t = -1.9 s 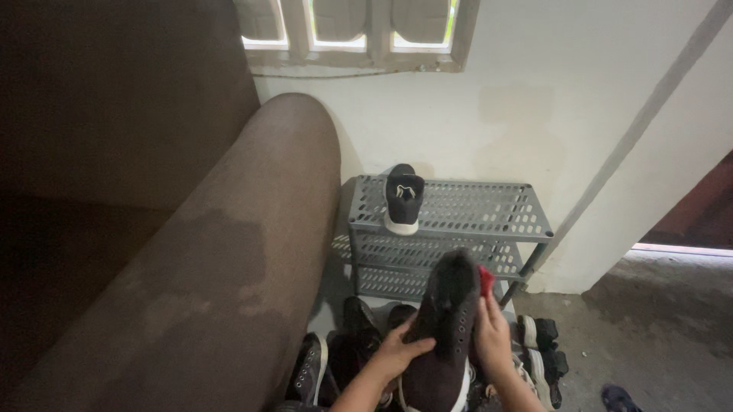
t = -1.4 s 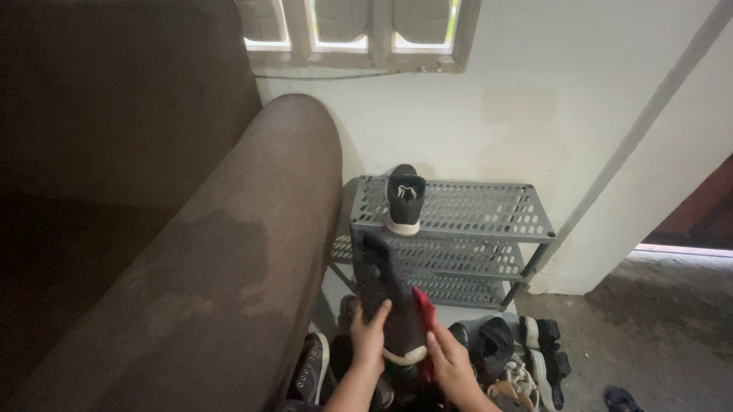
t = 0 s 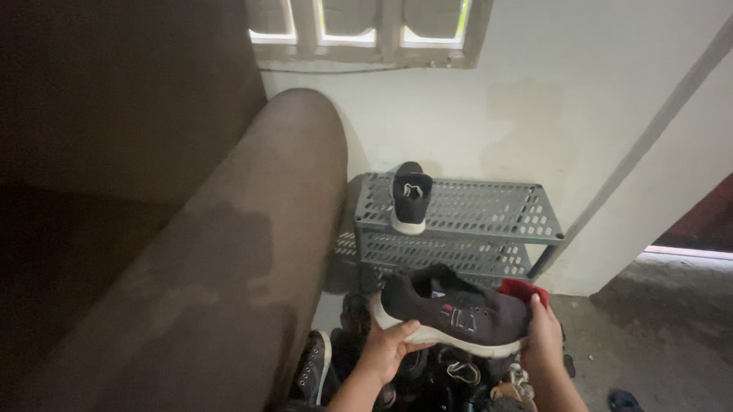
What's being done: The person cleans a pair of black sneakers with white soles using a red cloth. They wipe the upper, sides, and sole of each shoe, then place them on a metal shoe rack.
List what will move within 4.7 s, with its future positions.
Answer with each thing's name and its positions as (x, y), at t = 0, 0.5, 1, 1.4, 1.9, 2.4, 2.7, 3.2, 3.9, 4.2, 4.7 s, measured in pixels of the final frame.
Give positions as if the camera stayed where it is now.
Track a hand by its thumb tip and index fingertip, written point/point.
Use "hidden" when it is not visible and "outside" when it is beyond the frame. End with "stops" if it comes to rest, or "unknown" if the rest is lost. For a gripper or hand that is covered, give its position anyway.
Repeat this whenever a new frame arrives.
black sneaker with white sole: (451, 312) (434, 305) (443, 310) (442, 306) (437, 308) (473, 315) (476, 326) (464, 321) (482, 337) (462, 329) (472, 344)
red cloth: (522, 293) (461, 315) (515, 286) (517, 288) (491, 302) (534, 319) (541, 307) (497, 297) (546, 282) (468, 308) (500, 292)
left hand: (413, 324)/(393, 291) (419, 328)/(385, 294) (420, 333)/(391, 292) (415, 326)/(385, 294) (428, 336)/(394, 298) (398, 313)/(416, 301) (413, 320)/(441, 327) (419, 320)/(443, 324) (444, 344)/(449, 325) (436, 338)/(433, 315) (440, 341)/(443, 321)
right hand: (538, 294)/(522, 288) (434, 341)/(447, 309) (518, 289)/(516, 283) (518, 305)/(516, 300) (494, 305)/(503, 292) (560, 294)/(547, 289) (554, 291)/(547, 280) (490, 310)/(489, 284) (544, 287)/(549, 269) (452, 326)/(440, 311) (496, 296)/(491, 280)

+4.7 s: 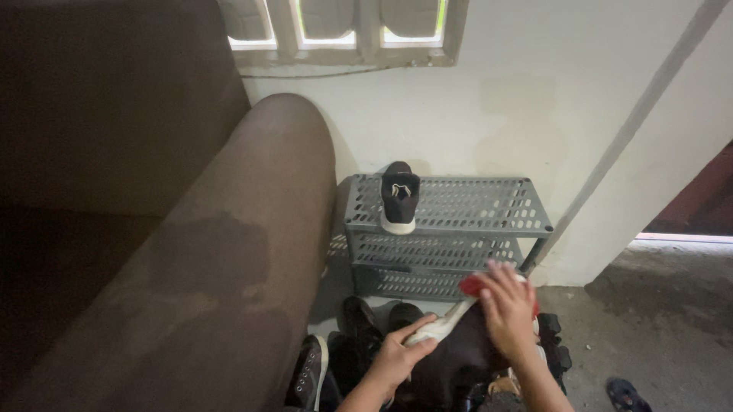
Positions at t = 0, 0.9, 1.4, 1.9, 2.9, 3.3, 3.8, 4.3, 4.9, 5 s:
black sneaker with white sole: (464, 341) (460, 343) (480, 344) (468, 323) (417, 304) (424, 307) (451, 330) (407, 301) (457, 336) (451, 332)
red cloth: (490, 287) (488, 289) (529, 287) (520, 309) (445, 300) (441, 305) (484, 338) (429, 302) (506, 307) (495, 311)
left hand: (433, 340)/(435, 319) (434, 341)/(432, 321) (436, 349)/(441, 335) (418, 328)/(436, 330) (396, 310)/(395, 293) (400, 315)/(412, 309) (425, 334)/(434, 319) (387, 312)/(406, 310) (431, 345)/(440, 323) (426, 340)/(435, 320)
right hand: (486, 291)/(481, 276) (475, 296)/(467, 279) (559, 278)/(544, 273) (527, 293)/(497, 286) (443, 324)/(445, 303) (441, 319)/(447, 289) (498, 287)/(502, 266) (429, 330)/(427, 301) (523, 271)/(510, 255) (506, 280)/(502, 267)

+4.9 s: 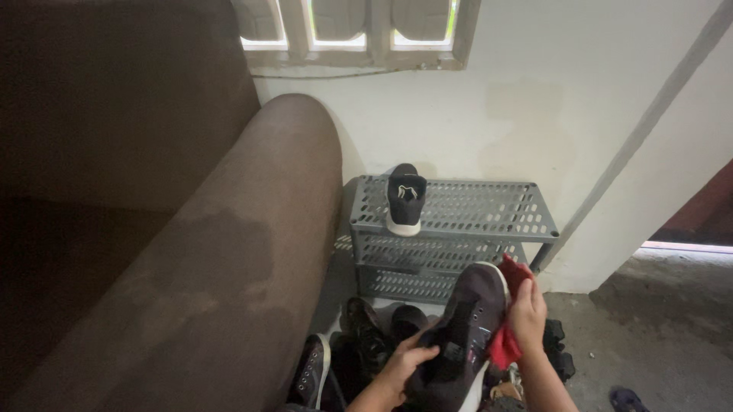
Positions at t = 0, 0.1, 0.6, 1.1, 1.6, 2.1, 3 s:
black sneaker with white sole: (460, 339) (454, 335) (420, 316) (439, 325) (451, 336) (401, 298) (421, 307)
red cloth: (510, 311) (499, 316) (449, 286) (470, 288) (488, 287) (424, 293) (454, 296)
left hand: (435, 347)/(444, 325) (429, 342)/(439, 323) (404, 322)/(411, 304) (418, 341)/(427, 315) (422, 347)/(433, 327) (403, 321)/(379, 287) (387, 306)/(379, 284)
right hand: (528, 275)/(515, 260) (510, 285)/(507, 272) (448, 319)/(452, 296) (476, 300)/(476, 280) (496, 294)/(499, 281) (425, 333)/(433, 308) (485, 321)/(470, 295)

